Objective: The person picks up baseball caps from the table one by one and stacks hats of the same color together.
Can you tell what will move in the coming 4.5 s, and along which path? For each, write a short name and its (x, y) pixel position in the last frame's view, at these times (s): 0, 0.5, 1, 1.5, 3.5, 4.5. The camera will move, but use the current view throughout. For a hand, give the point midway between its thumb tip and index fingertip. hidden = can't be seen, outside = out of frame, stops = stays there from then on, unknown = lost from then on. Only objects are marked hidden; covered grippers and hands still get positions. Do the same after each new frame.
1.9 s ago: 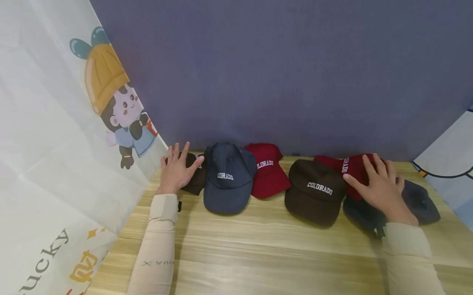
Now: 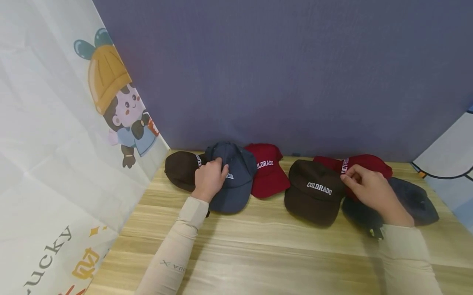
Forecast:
navy Colorado baseball cap: (231, 177) (230, 173) (229, 179) (228, 197) (225, 229) (227, 226)
navy Colorado baseball cap: (406, 201) (406, 201) (406, 201) (406, 201) (406, 201) (393, 201)
left hand: (225, 167) (222, 163) (217, 170) (214, 192) (225, 255) (230, 252)
right hand: (348, 179) (344, 179) (364, 176) (385, 185) (416, 220) (386, 222)

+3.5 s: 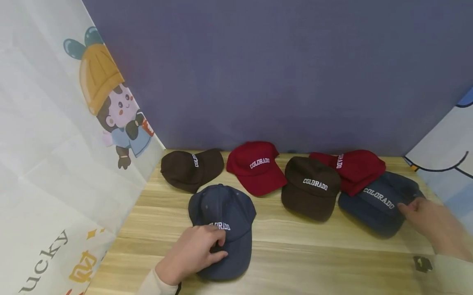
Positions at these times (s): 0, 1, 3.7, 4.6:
navy Colorado baseball cap: (381, 202) (387, 195) (366, 151) (350, 151)
left hand: (224, 253) (229, 250) (206, 208) (201, 194)
right hand: (410, 212) (380, 216) (410, 156) (397, 157)

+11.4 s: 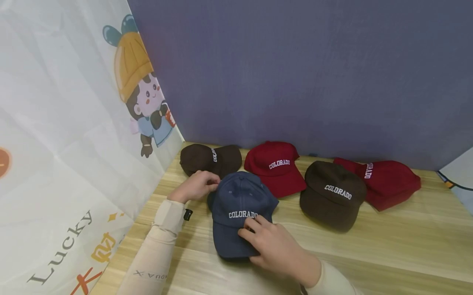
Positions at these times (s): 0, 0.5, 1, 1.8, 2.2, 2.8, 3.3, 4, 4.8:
navy Colorado baseball cap: (242, 213) (242, 213) (243, 216) (243, 216) (238, 218) (233, 217) (230, 216) (225, 212) (223, 208)
left hand: (220, 189) (219, 190) (220, 187) (238, 183) (236, 183) (231, 183) (227, 181) (222, 176) (219, 171)
right hand: (246, 248) (245, 248) (241, 256) (239, 258) (236, 261) (247, 252) (275, 216) (297, 198) (294, 201)

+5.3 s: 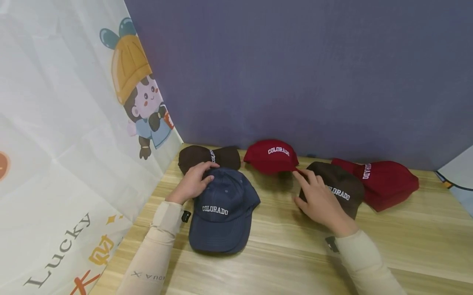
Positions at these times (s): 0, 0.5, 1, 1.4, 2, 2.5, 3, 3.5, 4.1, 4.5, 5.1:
red Colorado baseball cap: (271, 157) (280, 160) (286, 157) (294, 153) (289, 172) (290, 193) (288, 205) (290, 212) (292, 220) (302, 213) (302, 217)
brown Colorado baseball cap: (337, 192) (337, 192) (337, 192) (337, 192) (337, 192) (337, 192) (337, 192) (337, 192) (348, 195) (370, 189) (373, 194)
left hand: (218, 172) (220, 173) (220, 172) (223, 172) (236, 174) (268, 199) (277, 231) (271, 237) (272, 247) (283, 239) (295, 241)
right hand: (296, 185) (310, 175) (323, 165) (339, 166) (331, 196) (311, 222) (298, 240) (306, 228) (331, 208) (350, 201) (353, 191)

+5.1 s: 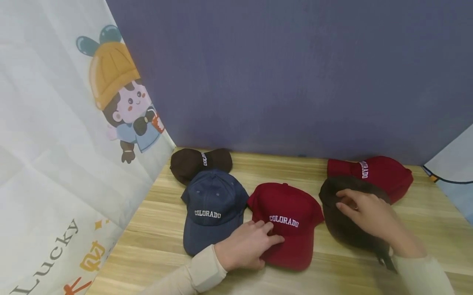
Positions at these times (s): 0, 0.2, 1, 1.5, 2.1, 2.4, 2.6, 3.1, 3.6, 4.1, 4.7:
brown Colorado baseball cap: (353, 211) (342, 218) stops
red Colorado baseball cap: (378, 174) (378, 174) (378, 174) (383, 182) (380, 177) (381, 178) (383, 180) (385, 182) (379, 178) (347, 159) (342, 158)
right hand: (340, 202) (344, 190) (335, 168) (334, 169) (335, 170) (336, 168) (337, 169) (348, 161) (365, 150) (366, 150) (376, 146)

